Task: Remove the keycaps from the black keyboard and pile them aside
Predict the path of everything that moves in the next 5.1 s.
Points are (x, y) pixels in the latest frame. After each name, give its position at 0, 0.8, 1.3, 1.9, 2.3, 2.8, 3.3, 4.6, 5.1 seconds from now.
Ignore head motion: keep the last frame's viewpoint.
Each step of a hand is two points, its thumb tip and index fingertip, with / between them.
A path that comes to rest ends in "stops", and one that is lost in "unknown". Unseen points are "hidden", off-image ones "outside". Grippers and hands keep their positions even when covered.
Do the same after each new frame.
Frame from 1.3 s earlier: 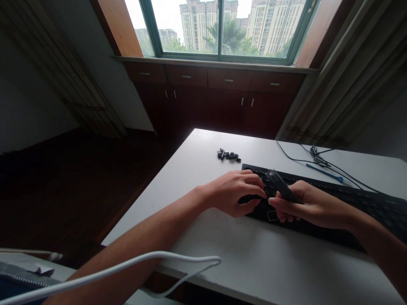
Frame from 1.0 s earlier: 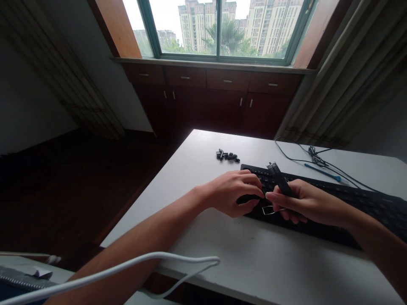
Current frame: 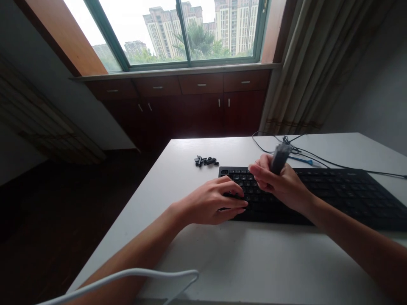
dark gray keycap puller with wire loop: (277, 166) (276, 171) (275, 169) (278, 166) (277, 169) (282, 168) (286, 169) (280, 172) (274, 173)
black keycap: hidden hidden (273, 283) (215, 161) (195, 158) (197, 158) hidden hidden hidden
left hand: (243, 212)/(250, 208) (240, 204)/(248, 203) outside/(281, 272) (220, 169)/(222, 159) (197, 157)/(195, 156) (197, 156)/(197, 156) (199, 156)/(199, 152) (242, 216)/(247, 178) (244, 212)/(249, 191)
right hand: (251, 168)/(265, 177) (256, 160)/(251, 189) (256, 159)/(253, 188) (260, 155)/(253, 180) (257, 159)/(251, 180) (263, 156)/(257, 179) (267, 154)/(264, 182) (257, 163)/(274, 186) (250, 168)/(269, 190)

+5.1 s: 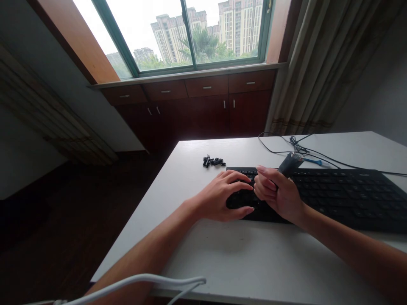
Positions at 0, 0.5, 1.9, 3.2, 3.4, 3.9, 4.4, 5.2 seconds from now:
dark gray keycap puller with wire loop: (282, 173) (283, 172) (273, 178) (270, 175) (269, 176) (268, 174) (267, 173) (265, 182)
left hand: (252, 211)/(256, 191) (253, 204)/(258, 196) (254, 201)/(258, 196) (258, 202)/(256, 199) (257, 201)/(257, 203) (255, 201)/(259, 204) (250, 205)/(260, 205) (264, 207)/(264, 174)
right hand: (257, 168)/(276, 190) (259, 167)/(277, 186) (252, 171)/(267, 192) (247, 175)/(256, 194) (244, 180)/(256, 197) (248, 185)/(257, 198) (248, 179)/(258, 197) (247, 181)/(257, 197)

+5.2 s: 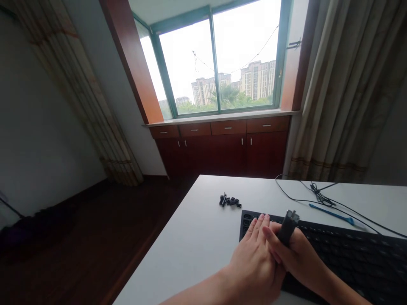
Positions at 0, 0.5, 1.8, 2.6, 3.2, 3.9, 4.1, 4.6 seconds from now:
dark gray keycap puller with wire loop: (284, 236) (286, 232) (293, 223) (293, 223) (292, 225) (288, 228) (286, 227) (284, 226)
left hand: (285, 268)/(283, 225) (279, 262)/(278, 225) (232, 207)/(234, 205) (233, 208)/(237, 203) (267, 263)/(264, 246) (265, 257)/(265, 250) stops
right hand: (264, 231)/(276, 253) (266, 227)/(276, 251) (273, 215)/(281, 246) (273, 216)/(281, 247) (271, 218)/(278, 245) (267, 229)/(270, 241) (267, 229)/(268, 236) (267, 229)/(269, 236)

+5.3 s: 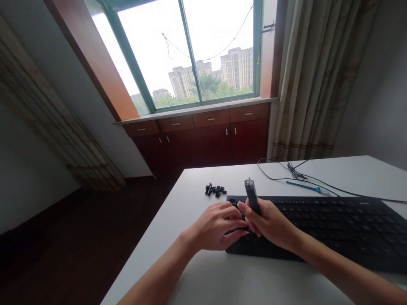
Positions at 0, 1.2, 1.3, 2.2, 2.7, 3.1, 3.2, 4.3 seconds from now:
dark gray keycap puller with wire loop: (254, 203) (258, 208) (259, 209) (260, 211) (260, 213) (260, 214) (261, 213) (263, 212)
left hand: (247, 234)/(249, 228) (247, 233)/(251, 228) (246, 233)/(250, 228) (250, 235)/(246, 230) (244, 235)/(245, 232) (252, 240)/(257, 241) (253, 238)/(258, 240) (254, 234)/(259, 232)
right hand: (240, 205)/(249, 221) (242, 209)/(250, 223) (242, 209)/(251, 225) (241, 213)/(250, 227) (238, 213)/(250, 235) (240, 212)/(249, 232) (240, 212)/(251, 232) (243, 208)/(253, 229)

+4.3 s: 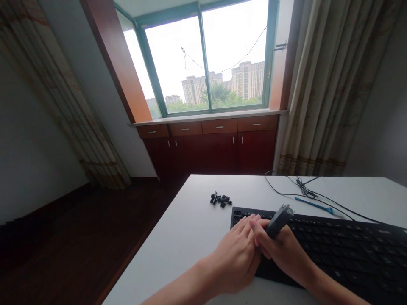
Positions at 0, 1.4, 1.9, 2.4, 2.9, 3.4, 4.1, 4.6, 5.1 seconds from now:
dark gray keycap puller with wire loop: (273, 229) (274, 229) (279, 221) (272, 222) (272, 224) (272, 228) (276, 227) (286, 221) (289, 221)
left hand: (262, 252)/(267, 250) (261, 252)/(273, 229) (263, 253)/(273, 221) (262, 264)/(269, 225) (264, 263)/(268, 224) (260, 262)/(272, 241) (260, 254)/(270, 227) (261, 252)/(263, 226) (250, 239)/(252, 239)
right hand: (252, 222)/(261, 246) (252, 222)/(262, 246) (258, 212)/(268, 237) (254, 218)/(265, 243) (254, 219)/(264, 246) (250, 228)/(257, 249) (254, 222)/(261, 248) (261, 212)/(267, 238) (262, 211)/(266, 235)

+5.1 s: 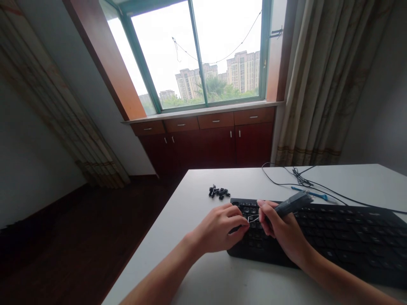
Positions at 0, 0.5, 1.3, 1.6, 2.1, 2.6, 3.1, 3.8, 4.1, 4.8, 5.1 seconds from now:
dark gray keycap puller with wire loop: (284, 208) (282, 210) (283, 211) (286, 209) (296, 199) (290, 200) (276, 209) (266, 202) (267, 205) (261, 204) (262, 204)
black keycap: (245, 221) (226, 196) (220, 202) (217, 204) stops
left hand: (248, 228)/(250, 228) (227, 199)/(230, 200) (221, 203)/(225, 204) (225, 202)/(228, 202) (250, 247)/(247, 200) (251, 245)/(247, 201) (254, 249)/(255, 214) (256, 249)/(256, 219) stops
right hand: (258, 201)/(262, 223) (256, 202)/(260, 224) (256, 203)/(260, 225) (259, 198)/(258, 217) (270, 187)/(267, 202) (265, 191)/(266, 208) (255, 202)/(258, 228) (247, 195)/(255, 226) (247, 199)/(257, 230) (241, 200)/(253, 228) (243, 198)/(255, 228)

